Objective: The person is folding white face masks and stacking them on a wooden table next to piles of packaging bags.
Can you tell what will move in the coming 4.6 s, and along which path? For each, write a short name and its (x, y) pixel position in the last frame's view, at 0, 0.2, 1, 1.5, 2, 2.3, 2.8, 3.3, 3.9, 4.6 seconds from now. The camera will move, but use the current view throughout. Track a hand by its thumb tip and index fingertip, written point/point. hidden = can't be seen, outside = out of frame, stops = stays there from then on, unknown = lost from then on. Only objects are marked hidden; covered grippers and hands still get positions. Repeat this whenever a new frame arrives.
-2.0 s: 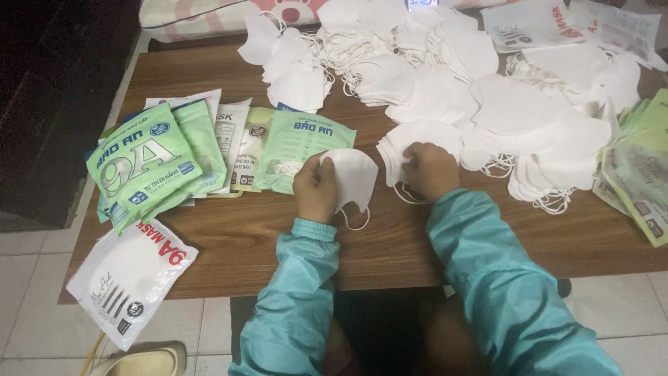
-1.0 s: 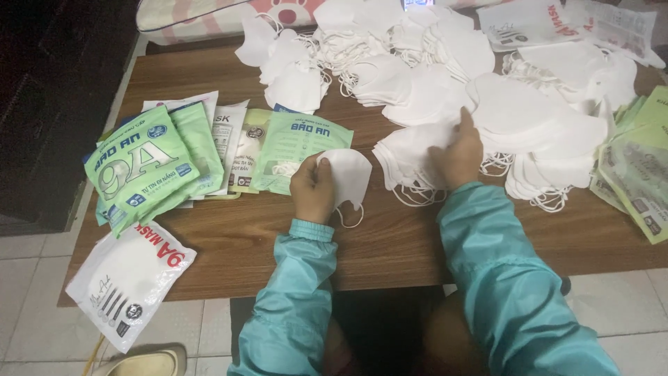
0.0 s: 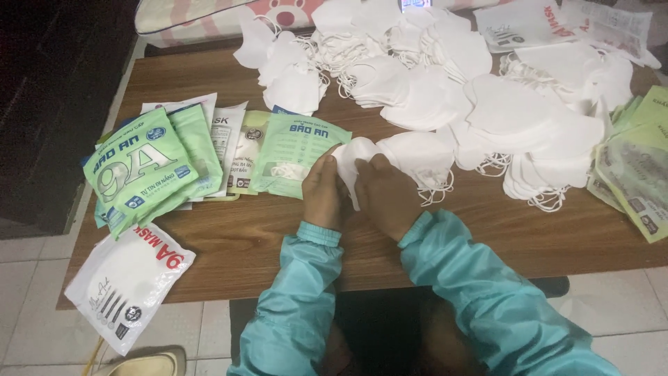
stack of folded white masks: (345, 170) (349, 170) (346, 175) (320, 161) (358, 190) (361, 193) (348, 177) (334, 170) (340, 173) (337, 176)
white face mask: (360, 155) (363, 154) (363, 170) (381, 157) (366, 186) (370, 191) hidden hidden hidden hidden
white face mask: hidden hidden hidden hidden hidden hidden hidden (407, 151) (408, 153) (361, 158)
left hand: (331, 159)/(339, 146) (333, 155)/(341, 146) (325, 156)/(331, 147) (298, 154)/(302, 143) (350, 167)/(357, 161) (353, 168)/(364, 165) (324, 161)/(328, 156) (307, 156)/(312, 147) (315, 156)/(319, 149) (318, 155)/(321, 150)
right hand: (360, 177)/(361, 163) (363, 181)/(365, 166) (380, 160)/(384, 146) (412, 137)/(407, 121) (376, 168)/(370, 161) (370, 169)/(368, 162) (400, 149)/(399, 144) (412, 166)/(433, 126) (418, 164)/(429, 150) (388, 157)/(390, 155)

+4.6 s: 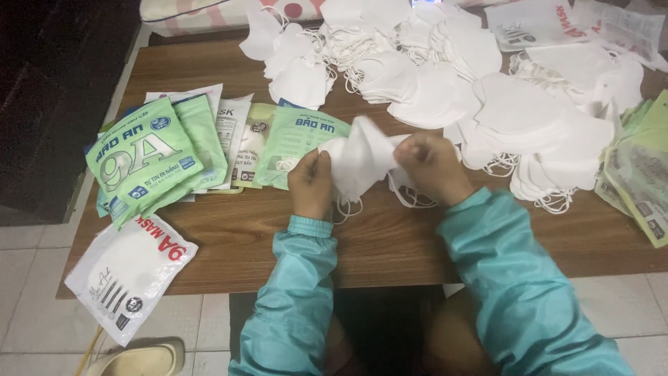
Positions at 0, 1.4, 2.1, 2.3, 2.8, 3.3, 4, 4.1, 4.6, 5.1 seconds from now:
white face mask: hidden (410, 151) (362, 150) (355, 160) hidden hidden hidden hidden hidden hidden
white face mask: hidden hidden hidden hidden hidden (409, 150) (354, 162) (355, 159) hidden hidden
left hand: (323, 151)/(327, 146) (310, 148)/(312, 143) (322, 152)/(326, 150) (327, 150)/(332, 150) (325, 153)/(326, 149) (310, 150)/(313, 142) (323, 151)/(327, 148) (328, 153)/(332, 149) (328, 154)/(328, 151) (315, 150)/(316, 144)
right hand: (395, 154)/(396, 152) (417, 170)/(417, 155) (377, 171)/(378, 163) (360, 189)/(352, 170) (367, 181)/(361, 166) (412, 175)/(410, 165) (373, 170)/(371, 169) (361, 179)/(357, 176) (367, 172)/(364, 169) (413, 171)/(411, 166)

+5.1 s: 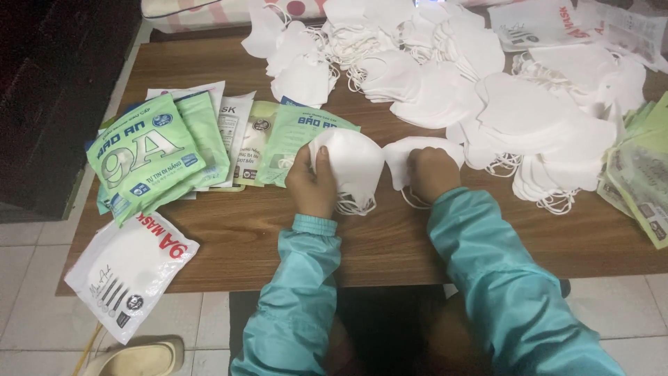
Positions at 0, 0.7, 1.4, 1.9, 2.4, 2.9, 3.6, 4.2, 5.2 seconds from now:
stack of folded white masks: (351, 165) (353, 169) (346, 163) (348, 163) (350, 165) (353, 172) (363, 180) (371, 185) (389, 187)
white face mask: (411, 153) (363, 158) hidden hidden hidden hidden hidden hidden hidden
white face mask: hidden hidden hidden (416, 156) (418, 165) (421, 167) (421, 167) (421, 167) (393, 187)
left hand: (318, 149)/(319, 143) (328, 151)/(331, 148) (323, 150)/(322, 146) (320, 150)/(322, 146) (321, 152)/(322, 147) (323, 153)/(305, 133) (340, 165)/(345, 150) (347, 168)/(349, 156) (374, 149)/(367, 154)
right hand: (416, 171)/(413, 166) (385, 157)/(382, 157) (413, 157)/(408, 151) (428, 166)/(425, 156) (423, 170)/(430, 145) (439, 161)/(438, 145) (446, 156)/(443, 145) (446, 168)/(450, 154) (406, 175)/(411, 162)

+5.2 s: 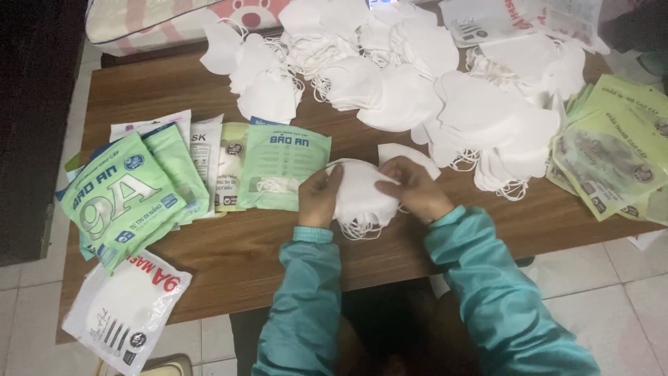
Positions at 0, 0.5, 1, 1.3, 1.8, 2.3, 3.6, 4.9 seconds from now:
stack of folded white masks: (360, 196) (349, 191) (357, 191) (362, 192) (366, 192) (365, 190) (342, 178) (348, 182)
white face mask: hidden (399, 166) (417, 155) (377, 180) (368, 187) hidden hidden hidden
white face mask: hidden hidden hidden (410, 144) (410, 144) (402, 162) hidden hidden
bundle of white masks: (350, 82) (350, 82) (350, 82) (350, 82) (350, 82) (350, 82) (350, 82) (422, 157)
left hand: (342, 164)/(336, 166) (323, 165)/(323, 167) (332, 165)/(334, 168) (336, 160)/(342, 162) (345, 163)/(351, 168) (344, 165)/(341, 164) (307, 158)/(311, 153) (316, 160)/(320, 157)
right hand: (374, 184)/(378, 170) (409, 172)/(419, 150) (434, 150)/(438, 137) (390, 173)/(393, 158) (374, 183)/(378, 168) (407, 170)/(417, 151) (379, 127)/(384, 112) (450, 145)/(462, 127)

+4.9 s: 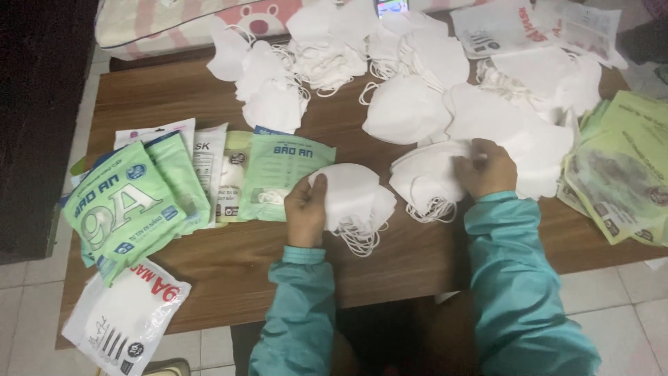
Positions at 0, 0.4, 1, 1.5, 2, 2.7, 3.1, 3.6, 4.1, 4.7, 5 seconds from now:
stack of folded white masks: (353, 198) (355, 198) (358, 200) (358, 201) (361, 200) (362, 203) (355, 204) (361, 199) (365, 201) (367, 204) (365, 209)
bundle of white masks: (430, 175) (433, 173) (435, 176) (433, 179) (441, 158) (447, 154) stops
white face mask: hidden hidden hidden hidden hidden (433, 160) (385, 180) (363, 191) hidden hidden hidden
white face mask: hidden hidden hidden hidden hidden hidden hidden hidden (432, 158) (420, 162) (380, 182)
left hand: (320, 176)/(325, 172) (322, 177)/(327, 173) (327, 176)/(332, 173) (329, 175)/(332, 172) (331, 175)/(334, 173) (334, 179)/(336, 177) (330, 175)/(331, 174) (332, 175)/(331, 173) (337, 185)/(329, 161) (343, 179)/(342, 178) (336, 166)/(354, 173)
right hand: (460, 162)/(473, 143) (433, 176)/(478, 154) (438, 182)/(479, 156) (434, 184)/(485, 140) (411, 195)/(428, 165) (450, 151)/(460, 135) (410, 174)/(419, 173) (387, 175)/(399, 169) (449, 162)/(466, 139) (460, 149)/(457, 135) (405, 161)/(391, 145)

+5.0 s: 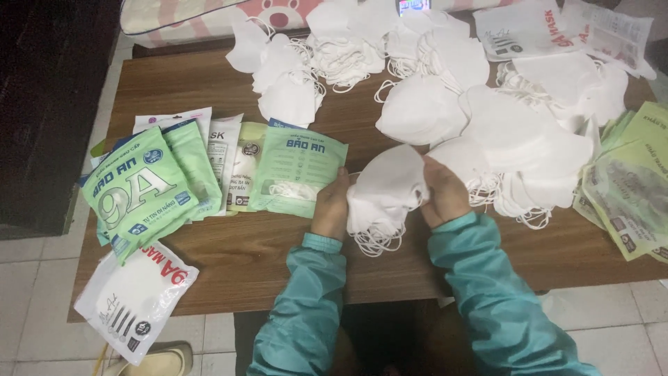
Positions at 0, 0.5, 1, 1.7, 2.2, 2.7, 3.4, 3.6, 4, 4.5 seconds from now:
white face mask: (389, 183) (389, 182) (391, 179) (393, 176) (385, 179) (382, 183) (392, 178) (387, 182) (415, 163) (388, 178)
left hand: (345, 164)/(364, 172) (353, 175)/(359, 169) (354, 170)/(358, 168) (356, 171)/(362, 174) (348, 174)/(351, 175) (359, 173)/(360, 178) (351, 172)/(358, 178) (359, 176)/(364, 180) (354, 180)/(354, 178) (355, 181)/(362, 182)
right hand: (416, 163)/(403, 146) (419, 160)/(416, 160) (408, 171)/(410, 167) (420, 164)/(425, 163) (413, 166)/(415, 165) (411, 172)/(411, 172) (421, 171)/(422, 171) (416, 173)/(413, 175) (447, 163)/(443, 161) (417, 170)/(412, 167)

